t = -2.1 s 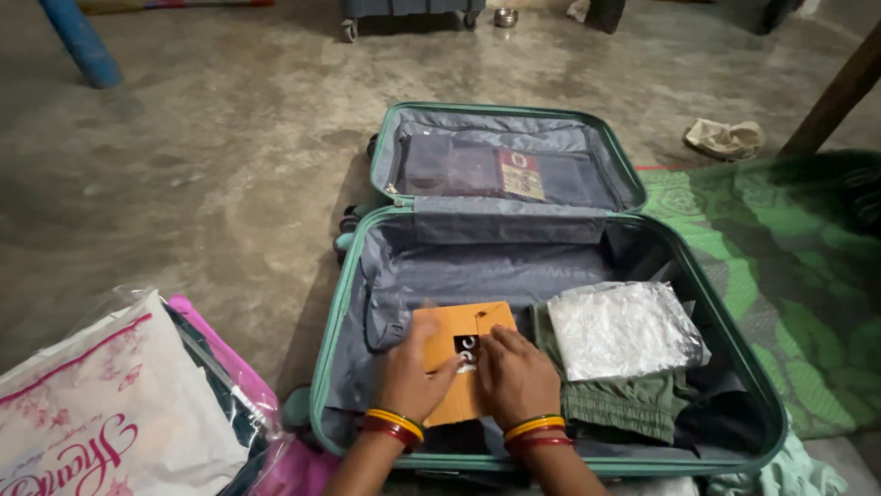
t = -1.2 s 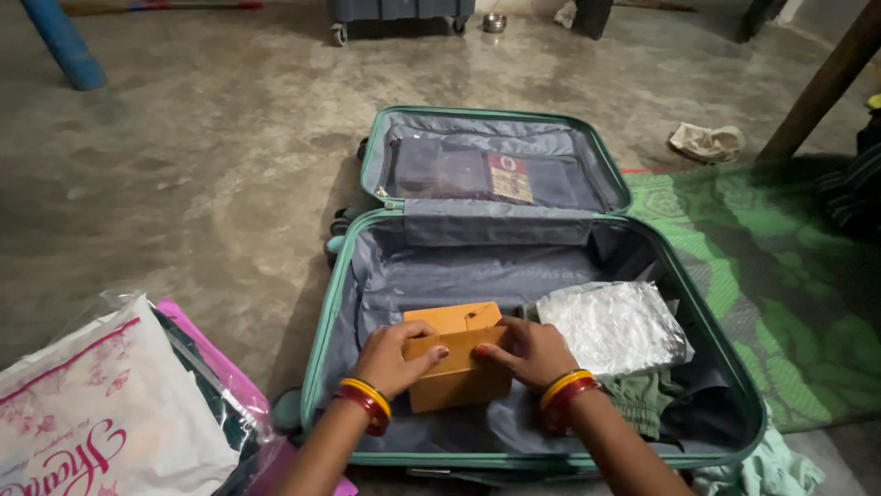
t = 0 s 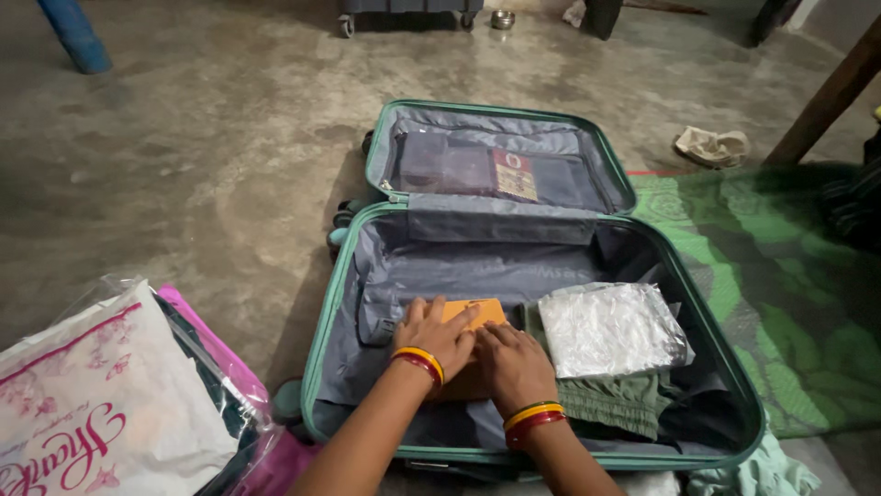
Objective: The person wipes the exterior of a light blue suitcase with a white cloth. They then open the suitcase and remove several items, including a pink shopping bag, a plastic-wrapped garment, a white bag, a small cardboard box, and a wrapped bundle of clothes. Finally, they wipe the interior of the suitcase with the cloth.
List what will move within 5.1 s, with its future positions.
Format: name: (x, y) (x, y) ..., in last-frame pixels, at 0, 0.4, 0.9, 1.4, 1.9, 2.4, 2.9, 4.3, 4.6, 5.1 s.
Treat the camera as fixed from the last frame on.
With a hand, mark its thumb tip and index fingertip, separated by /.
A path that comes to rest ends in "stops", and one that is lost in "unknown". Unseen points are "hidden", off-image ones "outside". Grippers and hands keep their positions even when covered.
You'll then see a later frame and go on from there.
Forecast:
small orange cardboard box: (464, 344) (472, 346) (459, 346) (450, 347) (461, 359) (463, 359) (470, 363) (463, 359) (461, 343) (455, 341)
left hand: (468, 336)/(475, 306) (472, 333)/(472, 301) (460, 338)/(459, 306) (469, 351)/(453, 307) (477, 376)/(448, 309) (485, 405)/(465, 309) (482, 407)/(468, 307) (489, 405)/(471, 312) (490, 372)/(457, 297) (448, 338)/(429, 320)
right hand: (484, 346)/(480, 329) (485, 350)/(484, 331) (471, 330)/(470, 308) (463, 312)/(461, 296) (469, 321)/(484, 316) (487, 303)/(489, 323) (475, 327)/(496, 325) (497, 301)/(496, 311) (514, 321)/(520, 311) (451, 341)/(494, 340)

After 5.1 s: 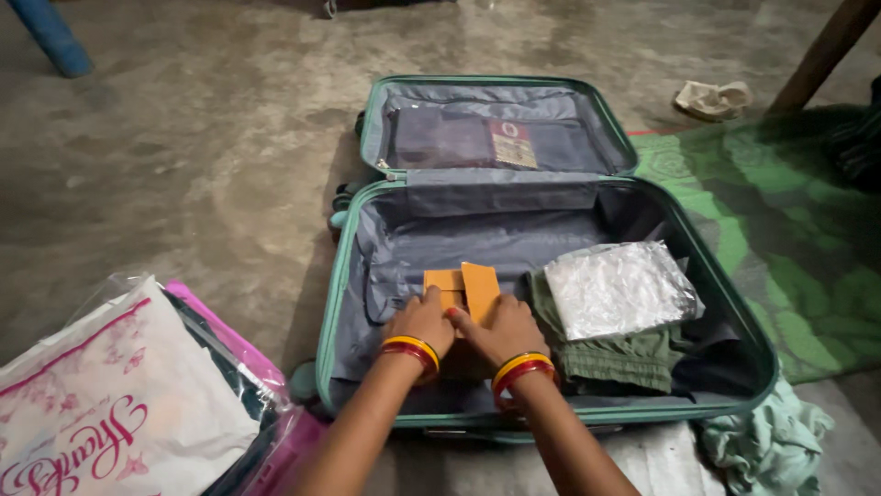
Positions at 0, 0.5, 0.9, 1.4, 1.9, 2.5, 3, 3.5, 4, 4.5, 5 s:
small orange cardboard box: (460, 314) (465, 309) (476, 311) (478, 312) (456, 332) (454, 329) (462, 338) (461, 343) (438, 343) (441, 334) (454, 327)
left hand: (452, 311)/(432, 295) (451, 317)/(441, 290) (483, 314)/(476, 309) (519, 344)/(498, 302) (503, 360)/(437, 273) (478, 361)/(420, 266) (459, 325)/(431, 285) (426, 306)/(425, 283) (432, 304)/(389, 273) (401, 297)/(399, 253) (439, 312)/(417, 251)
right hand: (456, 314)/(499, 310) (462, 330)/(497, 277) (538, 305)/(554, 275) (548, 302)/(537, 289) (527, 309)/(506, 317) (502, 323)/(493, 337) (490, 358)/(483, 335) (513, 315)/(495, 327) (453, 390)/(454, 301) (444, 372)/(470, 281) (506, 316)/(497, 264)

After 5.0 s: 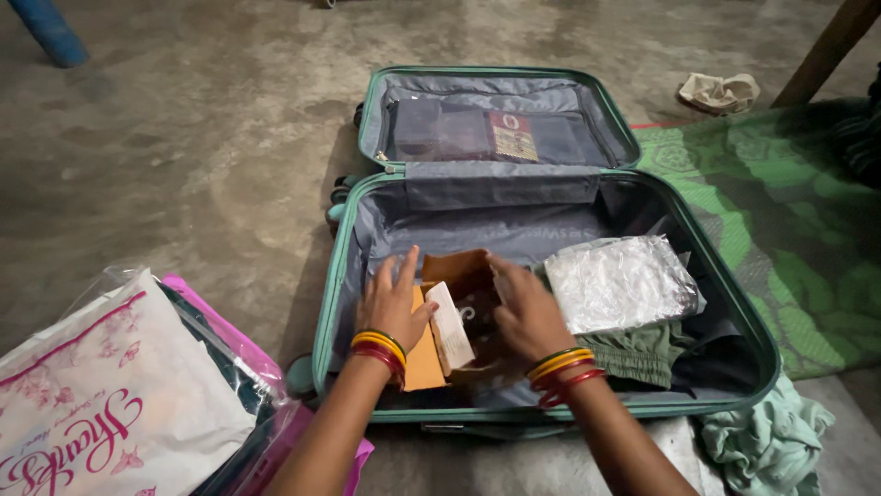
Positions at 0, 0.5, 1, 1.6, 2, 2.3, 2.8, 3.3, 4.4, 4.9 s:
small orange cardboard box: (452, 324) (460, 331) (462, 333) (448, 327) (444, 332) (455, 330) (458, 327) (466, 332) (469, 327) (455, 326)
left hand: (437, 308)/(414, 246) (429, 309)/(432, 293) (436, 311)/(437, 300) (430, 307)/(413, 268) (423, 309)/(396, 272) (428, 312)/(410, 283) (445, 312)/(432, 278) (447, 317)/(432, 280) (472, 336)/(426, 284) (456, 331)/(400, 307)
right hand: (505, 312)/(495, 259) (497, 364)/(500, 310) (490, 356)/(510, 268) (461, 347)/(469, 302) (450, 352)/(434, 308) (450, 358)/(434, 315) (472, 360)/(465, 319) (493, 343)/(485, 309) (481, 300)/(488, 289) (468, 318)/(500, 287)

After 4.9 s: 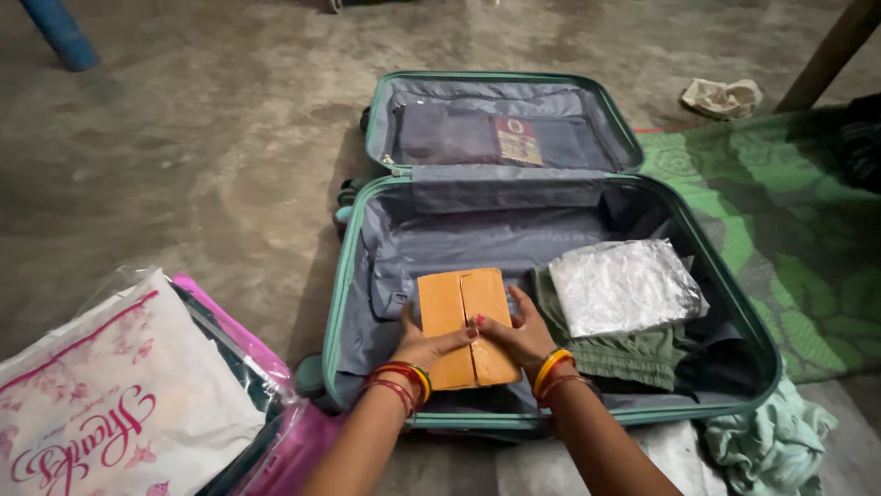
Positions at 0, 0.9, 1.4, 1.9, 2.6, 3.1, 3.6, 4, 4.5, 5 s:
small orange cardboard box: (467, 328) (454, 319) (450, 294) (264, 254) (291, 299) (288, 299) (291, 295) (285, 291) (281, 295) (275, 293)
left hand: (467, 333)/(412, 309) (460, 324)/(448, 306) (457, 307)/(414, 265) (257, 255)/(232, 239) (276, 298)/(255, 270) (277, 292)/(239, 271) (279, 302)/(240, 282) (279, 302)/(242, 281) (284, 308)/(279, 278) (286, 299)/(283, 278)
right hand: (480, 320)/(511, 290) (478, 328)/(485, 309) (465, 319)/(480, 271) (271, 277)/(311, 239) (292, 311)/(297, 299) (295, 335)/(294, 319) (297, 322)/(292, 292) (298, 315)/(294, 290) (299, 322)/(291, 295) (301, 352)/(294, 303)

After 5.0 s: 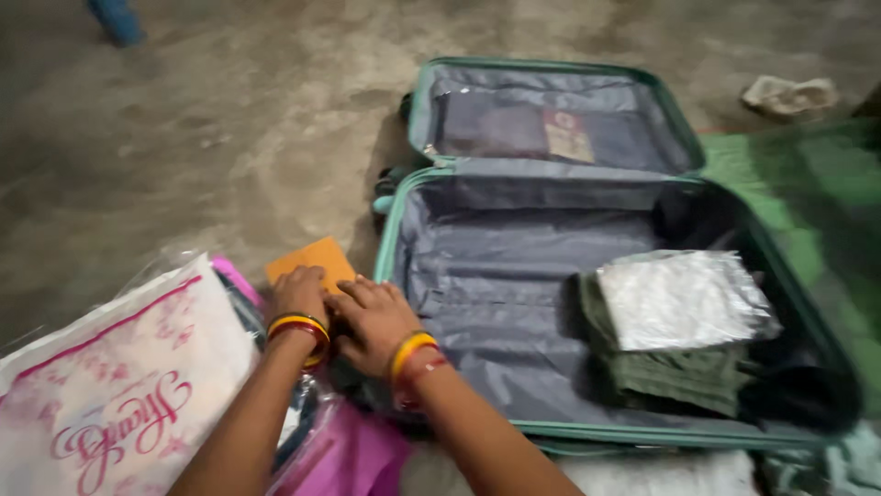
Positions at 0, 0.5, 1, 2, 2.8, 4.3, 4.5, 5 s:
white plastic-wrapped bundle: (683, 299) (677, 295) (677, 296) (873, 282) (861, 364) hidden hidden hidden
folded olive green shorts: (668, 369) (668, 369) (668, 369) (668, 369) (668, 369) outside outside outside
left hand: (328, 286)/(325, 264) (584, 278)/(565, 243) (655, 303)/(629, 283) (812, 358)/(774, 302) (822, 383)/(857, 331) (869, 214)/(869, 225) outside (663, 283)/(649, 280)
right hand: (345, 345)/(340, 294) (658, 320)/(691, 279) (650, 338)/(700, 287) outside (862, 384)/(855, 403) outside outside (880, 292)/outside

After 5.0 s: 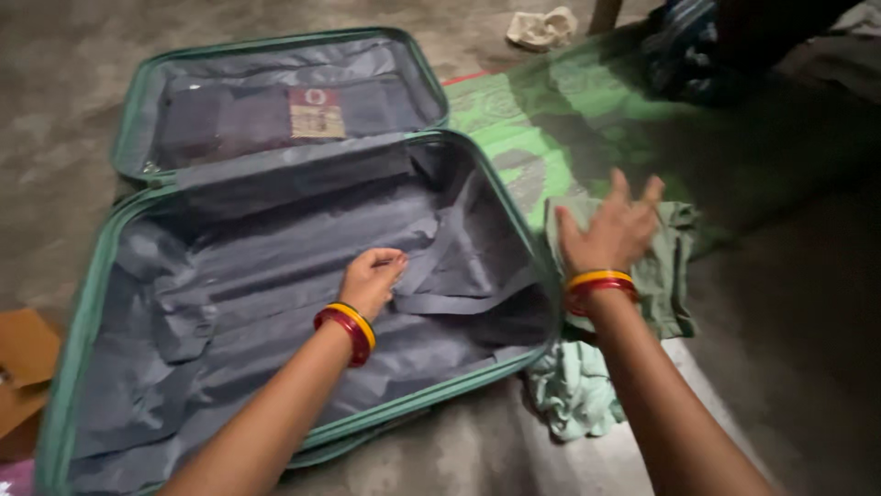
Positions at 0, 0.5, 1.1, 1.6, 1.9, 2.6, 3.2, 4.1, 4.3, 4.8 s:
pale mint-white wiping cloth: (574, 390) (574, 390) (574, 390) (574, 390) (587, 380) (476, 263) (218, 268) (283, 343) (356, 236) (262, 266)
left hand: (403, 257)/(401, 255) (251, 352)/(222, 324) (385, 340)/(396, 303) (377, 321)/(366, 286) (348, 320)/(341, 295) (199, 334)/(187, 290) (191, 250)/(210, 210) (217, 348)/(191, 291) (220, 341)/(177, 287) (216, 353)/(191, 291)
right hand: (559, 215)/(619, 176) (386, 327)/(385, 295) (378, 320)/(373, 311) (547, 330)/(584, 316) (555, 373)/(565, 361) (527, 248)/(522, 238) (276, 241)/(277, 212) (293, 318)/(270, 317) (358, 235)/(359, 214) (252, 283)/(246, 270)

